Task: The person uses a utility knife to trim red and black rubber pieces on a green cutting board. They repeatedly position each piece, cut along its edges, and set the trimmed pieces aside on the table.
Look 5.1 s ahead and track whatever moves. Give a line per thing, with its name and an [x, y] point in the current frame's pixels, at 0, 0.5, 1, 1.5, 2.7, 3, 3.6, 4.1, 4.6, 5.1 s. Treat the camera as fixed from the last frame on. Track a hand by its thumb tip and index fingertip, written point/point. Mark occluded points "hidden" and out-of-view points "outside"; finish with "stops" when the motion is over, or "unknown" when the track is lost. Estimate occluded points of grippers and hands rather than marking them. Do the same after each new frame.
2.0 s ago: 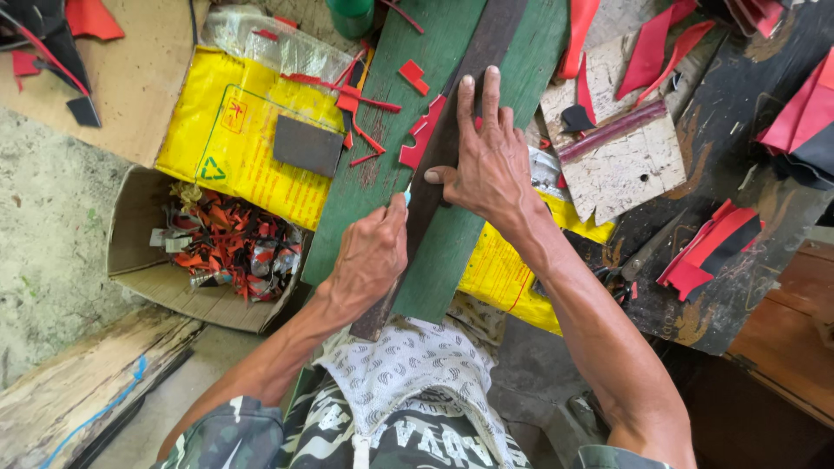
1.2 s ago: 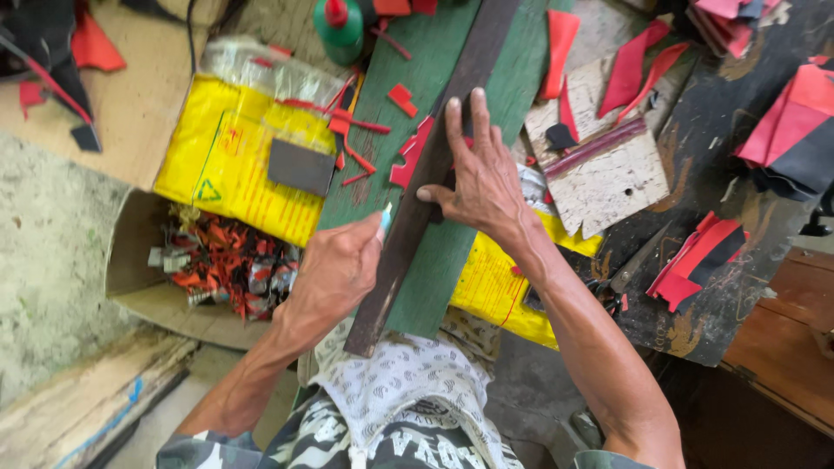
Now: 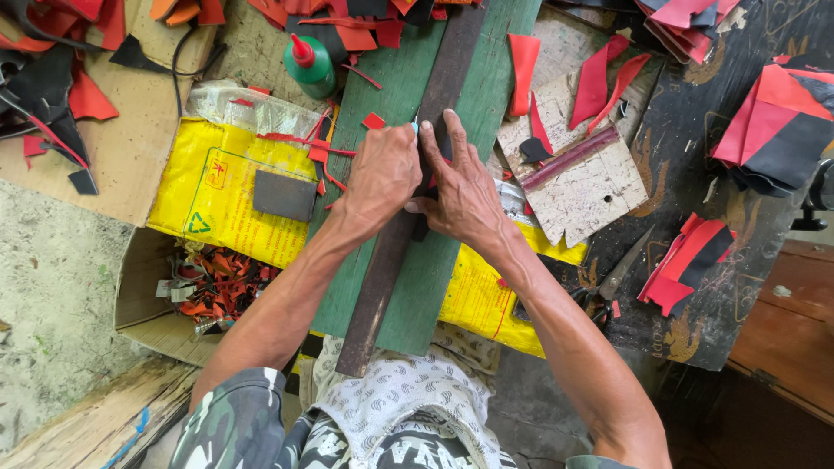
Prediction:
light blue utility knife: [413, 129] [404, 154] [402, 160] [403, 166] [388, 214] [379, 243] [410, 138] [411, 132] [412, 135] [409, 151]
black rubber piece with red triangle: [437, 177] [442, 158] [445, 162] [445, 162] [445, 164] [444, 162] [446, 162] [445, 162] [443, 159] [434, 180]
left hand: [414, 139]/[410, 147] [402, 170]/[398, 171] [403, 170]/[396, 175] [404, 176]/[394, 174] [389, 229]/[383, 233] [380, 257]/[375, 258] [411, 144]/[402, 151] [413, 138]/[403, 146] [415, 141]/[406, 146] [411, 155]/[403, 156]

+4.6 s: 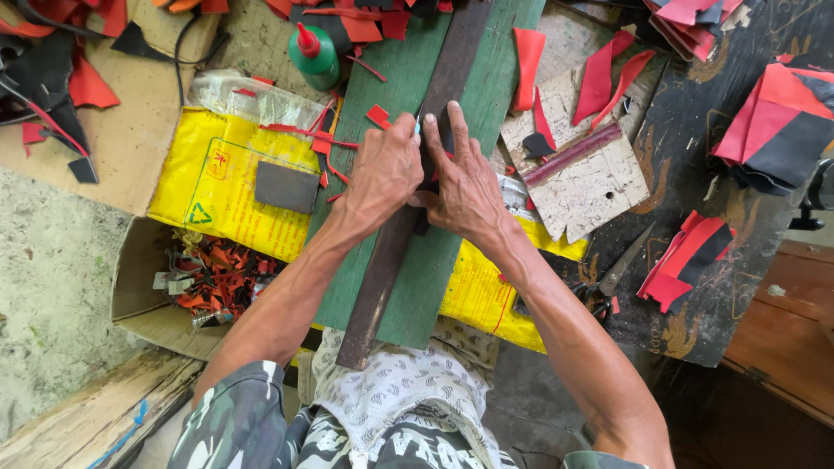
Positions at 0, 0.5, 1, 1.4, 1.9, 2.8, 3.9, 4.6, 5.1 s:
light blue utility knife: [416, 129] [412, 145] [406, 158] [401, 173] [386, 217] [381, 145] [412, 130] [384, 154] [319, 166]
black rubber piece with red triangle: [446, 154] [436, 175] [449, 157] [448, 157] [449, 156] [444, 164] [439, 171] [438, 171] [445, 169]
notched red rubber offcut: [394, 155] [394, 155] [394, 155] [394, 155] [394, 155] [394, 165] hidden hidden [335, 241]
left hand: [419, 135]/[409, 140] [414, 148]/[406, 150] [408, 166]/[402, 162] [403, 179]/[396, 177] [388, 228]/[377, 234] [386, 153]/[378, 124] [410, 139]/[410, 139] [382, 171]/[382, 161] [335, 175]/[317, 144]
right hand: [420, 205]/[430, 118] [429, 203]/[429, 118] [423, 208]/[429, 118] [415, 208]/[430, 117] [416, 205]/[431, 115] [413, 208]/[430, 115] [415, 209]/[431, 116] [413, 203]/[434, 115] [457, 180]/[476, 144]

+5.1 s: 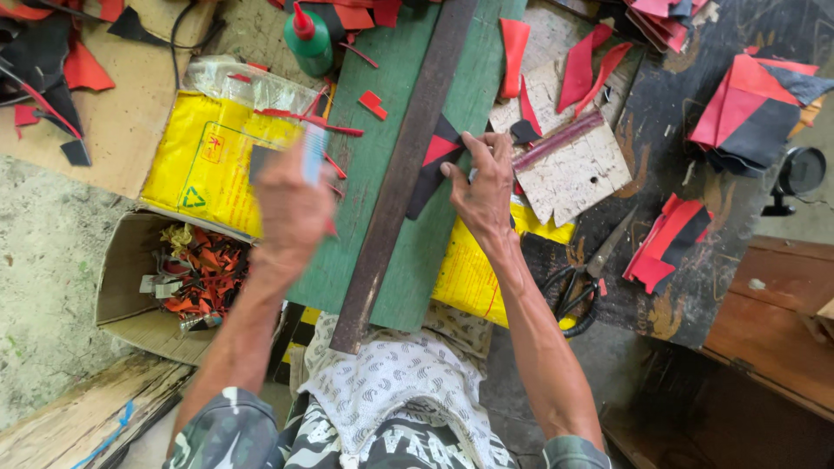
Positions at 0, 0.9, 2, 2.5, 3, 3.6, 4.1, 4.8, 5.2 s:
light blue utility knife: [313, 152] [288, 294] [309, 280] [314, 275] [307, 278] [301, 275] [298, 275] [297, 276] [288, 279]
long dark metal ruler: [400, 169] [372, 166] [386, 182] [387, 186] [385, 179] [377, 170] [374, 165] stops
black rubber piece with red triangle: [435, 159] [427, 166] [732, 129] stops
notched red rubber offcut: [328, 225] [257, 155] stops
black, yellow and red rubber piece: hidden outside outside outside [442, 172] [421, 197] [445, 177] [450, 170] [591, 171]
left hand: [328, 161]/[311, 130] [313, 317]/[298, 300] [325, 294]/[309, 301] [331, 289]/[317, 298] [320, 296]/[305, 304] [316, 292]/[300, 304] [314, 292]/[302, 300] [314, 293]/[300, 303] [306, 296]/[289, 308]
right hand: [447, 169]/[466, 133] [457, 134]/[464, 127] outside outside [491, 174]/[501, 162] [441, 198]/[457, 192] [470, 182]/[477, 166] [475, 164]/[479, 151] [617, 183]/[625, 174]

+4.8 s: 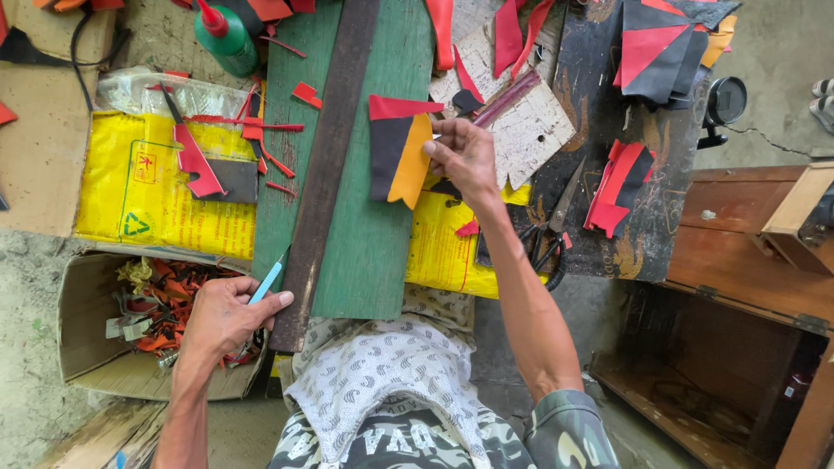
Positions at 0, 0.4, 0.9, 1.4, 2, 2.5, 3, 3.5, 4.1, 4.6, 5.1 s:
light blue utility knife: [266, 283] [257, 288] [252, 289] [252, 288] [253, 288] [249, 289] [250, 290] [252, 290] [249, 292] [246, 295] [245, 298]
long dark metal ruler: [325, 159] [322, 157] [316, 152] [316, 151] [312, 155] [311, 156] [314, 155] [314, 153] [311, 156] stops
black, yellow and red rubber piece: [399, 149] [534, 127] [525, 154] [526, 156] [522, 158] [522, 162] [524, 161] [521, 162] [530, 152] [534, 143] [534, 145]
left hand: [287, 297]/[274, 310] [279, 302]/[264, 317] [273, 303]/[262, 310] [274, 302]/[263, 311] [273, 303]/[262, 311] [270, 304]/[258, 314] [271, 304]/[260, 314] [272, 304]/[262, 314] [270, 306]/[260, 315] [268, 310]/[256, 322] [266, 313]/[256, 323]
right hand: [424, 140]/[426, 127] [561, 136]/[567, 126] [545, 162]/[551, 157] [551, 160]/[555, 153] [542, 168]/[549, 163] [543, 168]/[546, 160] [548, 167]/[551, 158] [545, 172]/[550, 164] [482, 189]/[513, 158] [488, 185]/[540, 141] [555, 146]/[582, 131]

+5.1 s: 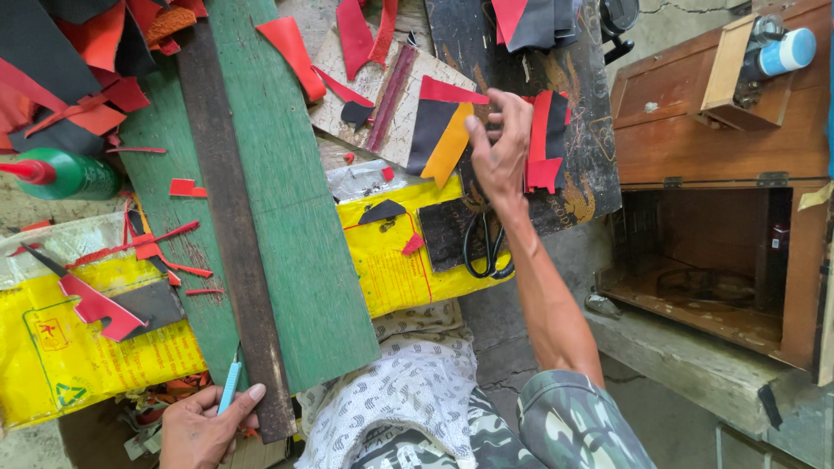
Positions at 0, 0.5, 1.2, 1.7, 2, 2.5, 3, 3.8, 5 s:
black, yellow and red rubber piece: [442, 132] [442, 133] [436, 138] [435, 139] [437, 136] [437, 137] [441, 124] [434, 134] [296, 194]
right hand: [465, 121]/[486, 95] [476, 94]/[474, 77] [470, 105]/[462, 93] [467, 111]/[459, 94] [473, 116]/[479, 91] [433, 169]/[432, 131] [448, 155]/[444, 144] [416, 180]/[427, 138] [318, 165]/[319, 126]

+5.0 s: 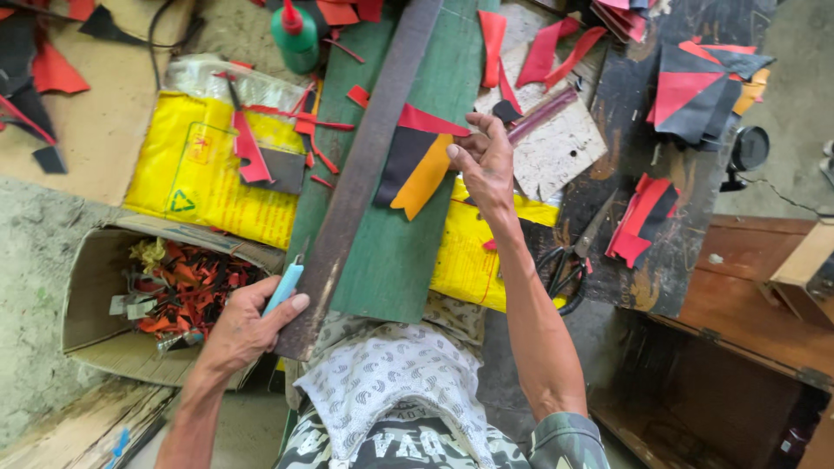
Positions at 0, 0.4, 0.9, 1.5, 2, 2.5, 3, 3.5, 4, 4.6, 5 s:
light blue utility knife: [283, 289] [304, 295] [322, 304] [324, 301] [322, 303] [324, 304] [323, 301] [324, 302] [328, 303] [279, 300] [331, 159]
long dark metal ruler: [360, 172] [376, 175] [389, 169] [392, 169] [389, 169] [391, 170] [390, 169] [391, 169] [391, 168] [391, 166] [390, 160]
left hand: [303, 299]/[295, 309] [323, 304]/[324, 312] [343, 304]/[324, 332] [346, 303]/[327, 332] [345, 303]/[322, 333] [348, 304]/[326, 332] [345, 300]/[320, 335] [345, 301]/[324, 336] [351, 306]/[327, 337] [303, 297]/[299, 316] [339, 166]/[346, 158]
right hand: [451, 145]/[468, 116] [445, 141]/[462, 107] [441, 131]/[457, 99] [423, 145]/[428, 112] [395, 162]/[410, 116] [395, 163]/[409, 113] [395, 167]/[408, 112] [387, 201]/[408, 111] [388, 199]/[410, 113] [388, 199]/[412, 113] [385, 195]/[407, 106]

